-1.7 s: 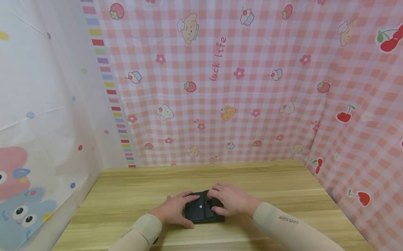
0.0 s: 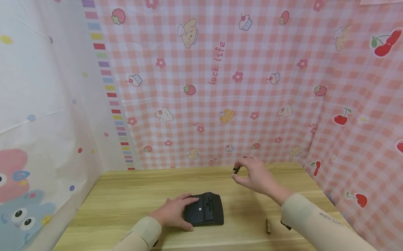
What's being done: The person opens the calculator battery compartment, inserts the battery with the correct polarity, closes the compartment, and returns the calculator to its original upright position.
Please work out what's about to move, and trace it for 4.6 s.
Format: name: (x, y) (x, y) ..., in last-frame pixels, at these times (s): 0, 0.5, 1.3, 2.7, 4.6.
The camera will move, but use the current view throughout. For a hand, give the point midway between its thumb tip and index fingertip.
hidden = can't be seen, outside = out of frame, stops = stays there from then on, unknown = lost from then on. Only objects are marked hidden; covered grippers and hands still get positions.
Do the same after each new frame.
black battery cover: (237, 169) (259, 165) (257, 173) hidden (262, 189)
right hand: (231, 170) (250, 164) (252, 178) (256, 182) (253, 181)

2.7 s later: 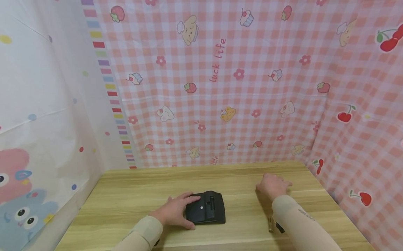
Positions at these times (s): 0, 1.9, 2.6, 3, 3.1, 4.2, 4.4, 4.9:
right hand: (258, 181) (255, 179) (262, 185) (264, 189) (264, 190) (263, 210) (263, 212) (264, 214)

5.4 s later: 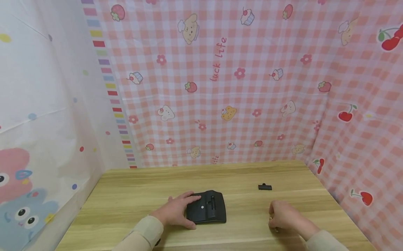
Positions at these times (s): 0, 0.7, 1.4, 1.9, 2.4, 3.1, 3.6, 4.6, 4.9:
gold battery: (275, 227) (275, 226) (273, 218) (267, 204) (264, 195) (259, 194) (254, 192) (240, 181) (237, 180)
right hand: (266, 214) (266, 215) (264, 211) (259, 200) (257, 193) (253, 189) (250, 187) (237, 176) (234, 175)

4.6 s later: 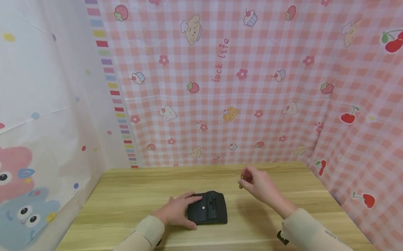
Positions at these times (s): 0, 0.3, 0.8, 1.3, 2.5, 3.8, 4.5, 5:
gold battery: (242, 182) (239, 180) (235, 177) (226, 175) (219, 177) (213, 183) (211, 186) (212, 190)
right hand: (238, 177) (235, 176) (231, 172) (222, 171) (216, 173) (210, 178) (208, 181) (208, 184)

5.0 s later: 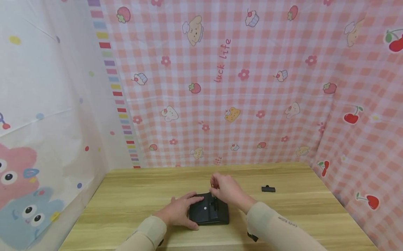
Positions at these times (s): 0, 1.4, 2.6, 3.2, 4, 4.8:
gold battery: (213, 190) (216, 198) (216, 203) (216, 201) (216, 202) hidden
right hand: (210, 185) (211, 192) (212, 194) (214, 190) (213, 201) unknown

